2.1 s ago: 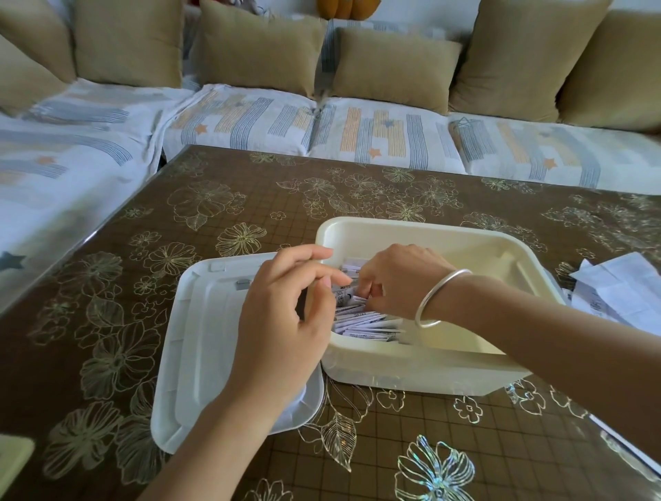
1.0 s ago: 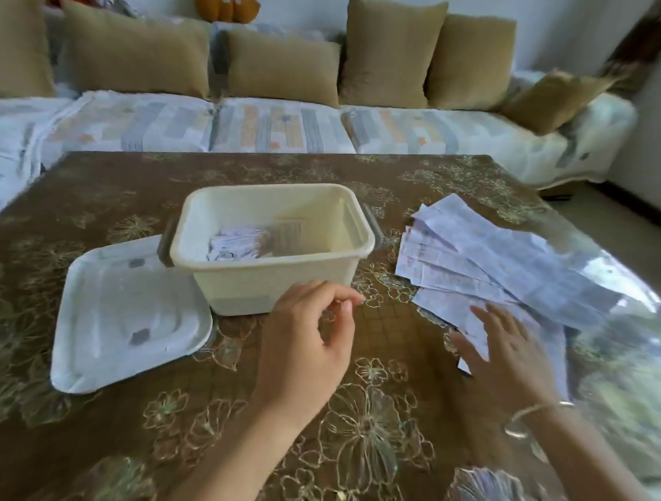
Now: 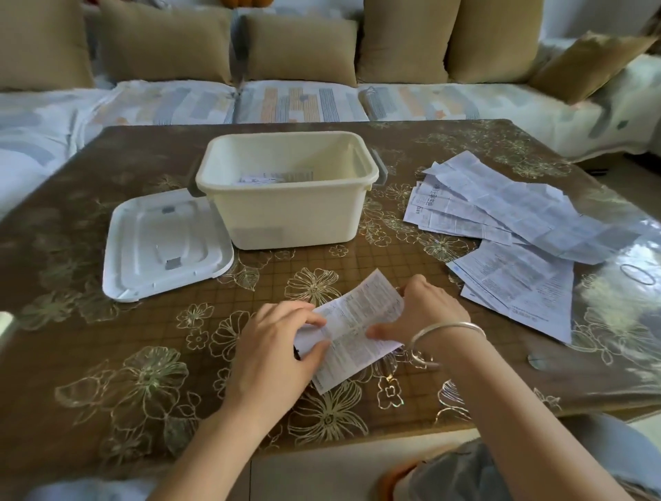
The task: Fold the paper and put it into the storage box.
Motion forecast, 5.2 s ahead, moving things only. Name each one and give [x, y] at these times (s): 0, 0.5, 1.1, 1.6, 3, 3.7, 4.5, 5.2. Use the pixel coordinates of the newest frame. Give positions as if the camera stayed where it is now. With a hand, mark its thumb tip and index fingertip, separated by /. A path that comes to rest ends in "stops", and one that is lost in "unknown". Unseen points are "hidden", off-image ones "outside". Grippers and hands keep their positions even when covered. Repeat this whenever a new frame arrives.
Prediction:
small printed leaflet with blue logo: [349, 331] [348, 318] [317, 336] [318, 336] [325, 350] [323, 350] [303, 350] [289, 233]
left hand: [327, 344]/[325, 321] [306, 331]/[279, 266] [302, 354]/[296, 364] [301, 352]/[280, 300] [307, 350]/[283, 328] [321, 354]/[318, 334] [309, 366]/[301, 324] [263, 227]/[271, 226]
right hand: [363, 333]/[400, 298] [369, 300]/[374, 309] [341, 349]/[348, 310] [341, 343]/[344, 293] [338, 346]/[340, 331] [332, 344]/[355, 342] [311, 371]/[310, 357] [288, 225]/[288, 227]

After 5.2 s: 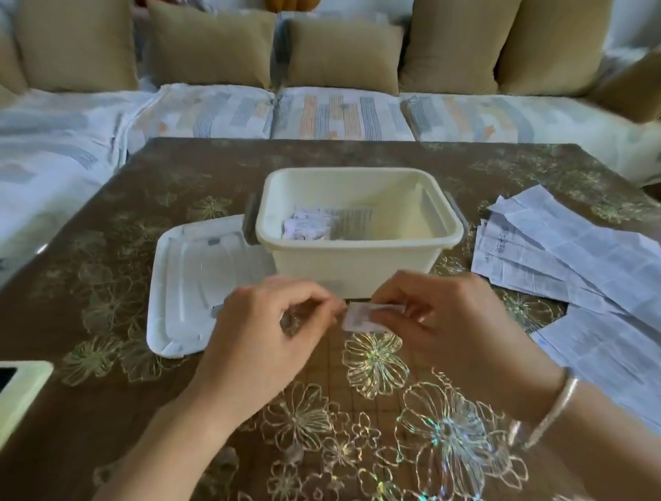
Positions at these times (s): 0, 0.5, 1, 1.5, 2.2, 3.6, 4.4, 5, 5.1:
small printed leaflet with blue logo: [370, 317] [329, 218] [316, 226] [313, 233] [328, 247] hidden hidden hidden hidden
left hand: [339, 309]/[346, 303] [278, 196]/[287, 185] [270, 197]/[288, 193] [269, 192]/[288, 193] [301, 219]/[300, 231] [308, 179]/[321, 195] [308, 191]/[322, 203] [346, 164]/[365, 175] [402, 184]/[419, 193]
right hand: [372, 311]/[367, 307] [324, 209]/[324, 207] [311, 212]/[314, 213] [304, 222]/[305, 219] [318, 218]/[322, 217] [343, 231]/[347, 243] [332, 251]/[331, 267] [431, 181]/[415, 180] [510, 203]/[497, 198]

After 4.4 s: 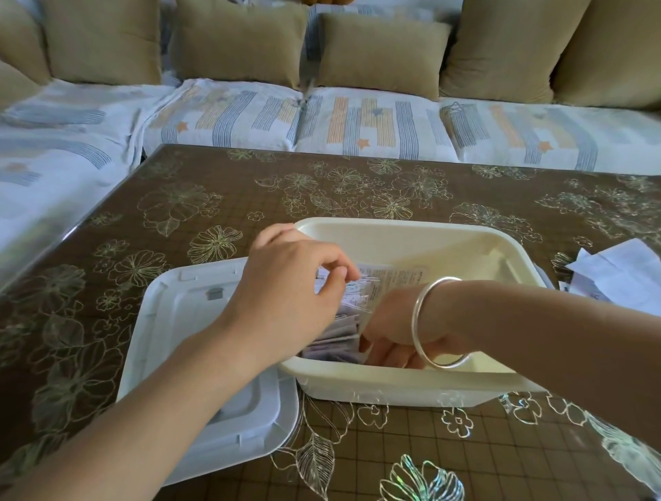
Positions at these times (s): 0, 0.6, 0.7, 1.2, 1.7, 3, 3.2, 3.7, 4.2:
left hand: [343, 262]/[361, 276] [416, 252]/[442, 269] [513, 301]/[541, 317] outside outside outside outside outside outside
right hand: [367, 331]/[363, 351] [551, 284]/[529, 286] outside outside outside outside outside outside outside

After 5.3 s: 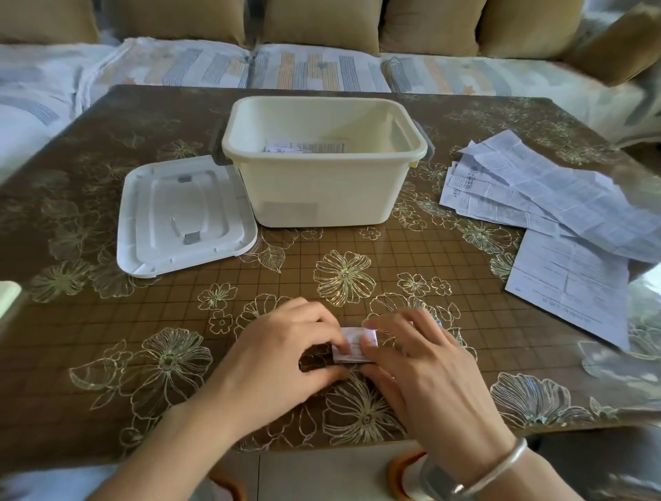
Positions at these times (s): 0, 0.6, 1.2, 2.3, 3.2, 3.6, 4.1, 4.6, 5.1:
small printed paper leaflet: [354, 344] [345, 311] [324, 160] [296, 159] hidden hidden hidden hidden hidden
wider white printed leaflet: [571, 284] [571, 284] [571, 284] [571, 284] [571, 284] [571, 284] [516, 274] [384, 300] [391, 308]
left hand: [351, 369]/[352, 349] [347, 285]/[346, 297] [282, 129]/[310, 146] [272, 148]/[292, 164] [237, 114]/[270, 120] [354, 119]/[381, 124] [408, 277]/[438, 273] [300, 344]/[343, 310] [339, 340]/[346, 322]
right hand: [365, 356]/[366, 350] [361, 316]/[357, 321] [334, 137]/[328, 143] [304, 139]/[298, 144] [302, 172]/[296, 187] [463, 125]/[440, 113] [471, 315]/[486, 266] [388, 357]/[382, 294] [414, 369]/[438, 287]

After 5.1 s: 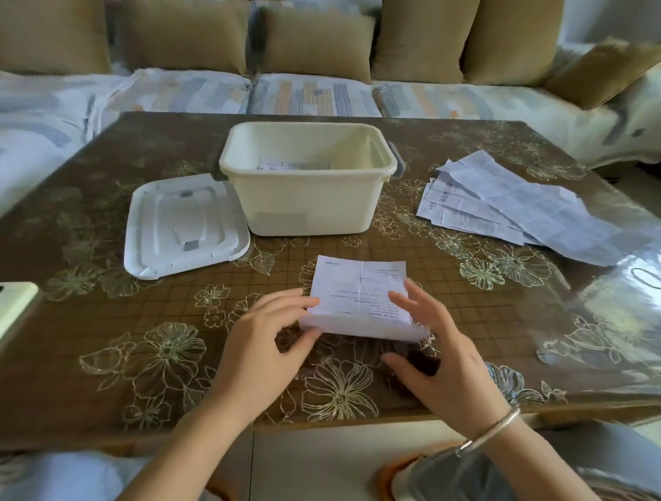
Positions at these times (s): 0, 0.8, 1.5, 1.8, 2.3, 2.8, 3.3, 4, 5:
wider white printed leaflet: [362, 300] [329, 324] [322, 299] [318, 302] [315, 300] [314, 315] [321, 317] stops
left hand: [318, 330]/[325, 315] [283, 283]/[285, 299] [312, 306]/[317, 299] [321, 322]/[308, 285] [323, 331]/[301, 291] [304, 319]/[302, 316] [302, 323]/[288, 301] [311, 324]/[300, 322] [323, 334]/[317, 319]
right hand: [385, 356]/[403, 282] [373, 339]/[366, 321] [353, 310]/[364, 289] [350, 314]/[367, 272] [344, 322]/[346, 310] [347, 319]/[350, 317] [351, 303]/[354, 299] [348, 312]/[350, 311] [332, 336]/[349, 295]

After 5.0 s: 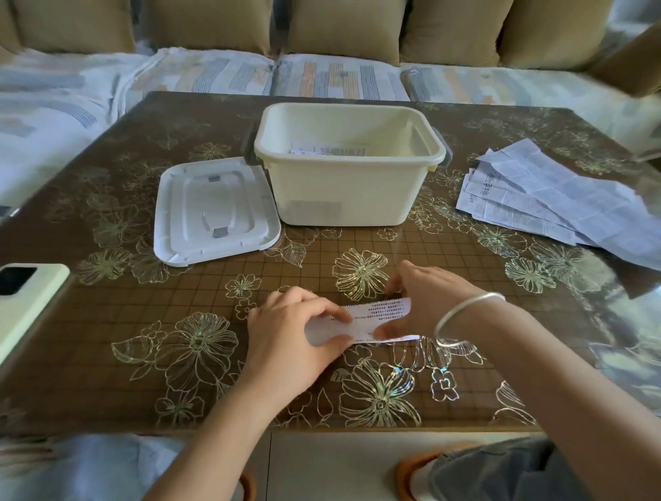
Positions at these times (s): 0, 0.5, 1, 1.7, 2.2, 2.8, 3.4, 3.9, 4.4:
wider white printed leaflet: [362, 322] [358, 317] [327, 310] [326, 325] [325, 276] [332, 106] [341, 117] [335, 150] [335, 147]
left hand: [359, 333]/[353, 316] [365, 331]/[354, 308] [344, 327]/[334, 291] [318, 335]/[315, 325] [332, 283]/[324, 276] [327, 138]/[323, 140] [305, 106]/[318, 109] [309, 159]/[301, 168] [318, 172]/[315, 181]
right hand: [368, 336]/[385, 292] [376, 288]/[378, 304] [351, 348]/[333, 324] [348, 302]/[349, 288] [327, 279]/[336, 276] [329, 150]/[336, 145] [338, 132]/[339, 130] [334, 150]/[336, 153] [311, 157]/[324, 156]

